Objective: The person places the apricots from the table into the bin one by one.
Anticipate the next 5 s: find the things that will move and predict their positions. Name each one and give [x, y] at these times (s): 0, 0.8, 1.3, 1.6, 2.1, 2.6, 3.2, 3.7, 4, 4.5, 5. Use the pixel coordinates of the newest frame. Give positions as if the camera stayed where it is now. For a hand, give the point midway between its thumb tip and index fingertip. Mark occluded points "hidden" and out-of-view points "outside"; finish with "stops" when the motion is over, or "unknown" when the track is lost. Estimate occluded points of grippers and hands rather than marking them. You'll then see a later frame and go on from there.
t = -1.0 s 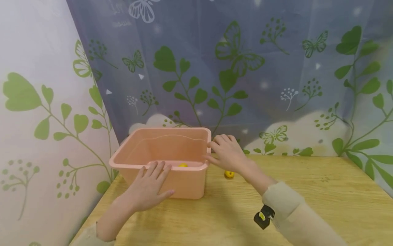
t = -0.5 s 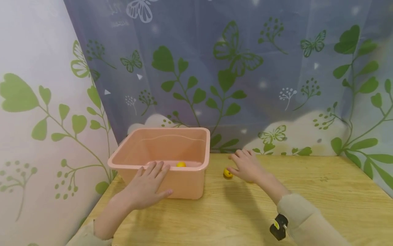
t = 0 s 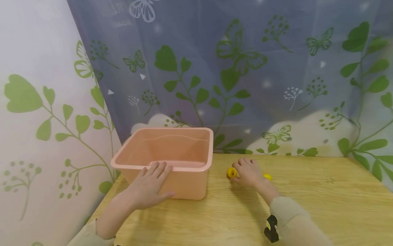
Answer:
yellow apricot: [232, 173] [232, 174] [233, 175] [233, 175] [232, 172] [232, 168] [229, 158] [221, 150] [212, 148] [197, 153] hidden
right hand: [231, 170] [231, 172] [231, 174] [230, 172] [231, 171] [231, 166] [228, 158] [220, 150] [211, 149] [198, 153] [204, 151]

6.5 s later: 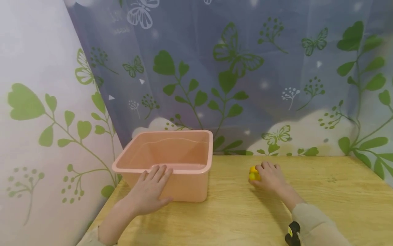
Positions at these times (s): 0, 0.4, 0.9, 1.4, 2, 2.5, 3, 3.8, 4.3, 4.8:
yellow apricot: [254, 170] [254, 170] [253, 171] [248, 175] [242, 168] [236, 160] [228, 152] [209, 149] [198, 152] hidden
right hand: [251, 173] [252, 176] [248, 177] [246, 174] [240, 168] [235, 160] [227, 152] [209, 149] [199, 152] [196, 154]

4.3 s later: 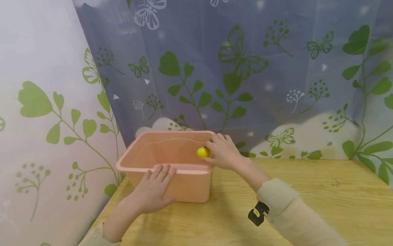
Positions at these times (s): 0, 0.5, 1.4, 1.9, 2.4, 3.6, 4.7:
yellow apricot: [269, 182] [269, 182] hidden hidden hidden [269, 182] [261, 175]
right hand: [203, 153] [199, 154] [227, 158] [244, 165] [254, 170] [264, 180] [257, 175]

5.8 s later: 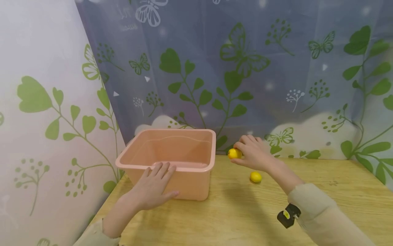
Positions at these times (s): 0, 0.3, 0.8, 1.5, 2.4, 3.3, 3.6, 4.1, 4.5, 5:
yellow apricot: [234, 153] [226, 151] [213, 151] [196, 157] hidden hidden hidden hidden hidden hidden
right hand: [231, 154] [223, 151] [210, 151] [195, 156] [230, 159] [248, 170] [249, 173] [250, 177] [251, 179] [253, 181]

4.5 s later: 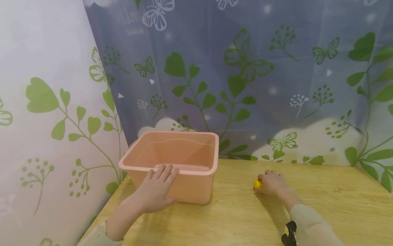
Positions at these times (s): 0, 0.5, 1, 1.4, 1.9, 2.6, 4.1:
yellow apricot: [258, 184] [260, 185] [261, 183] [256, 178] [249, 170] [237, 157] [201, 156]
right hand: [254, 184] [255, 185] [256, 183] [251, 177] [244, 171] [233, 159] [199, 156]

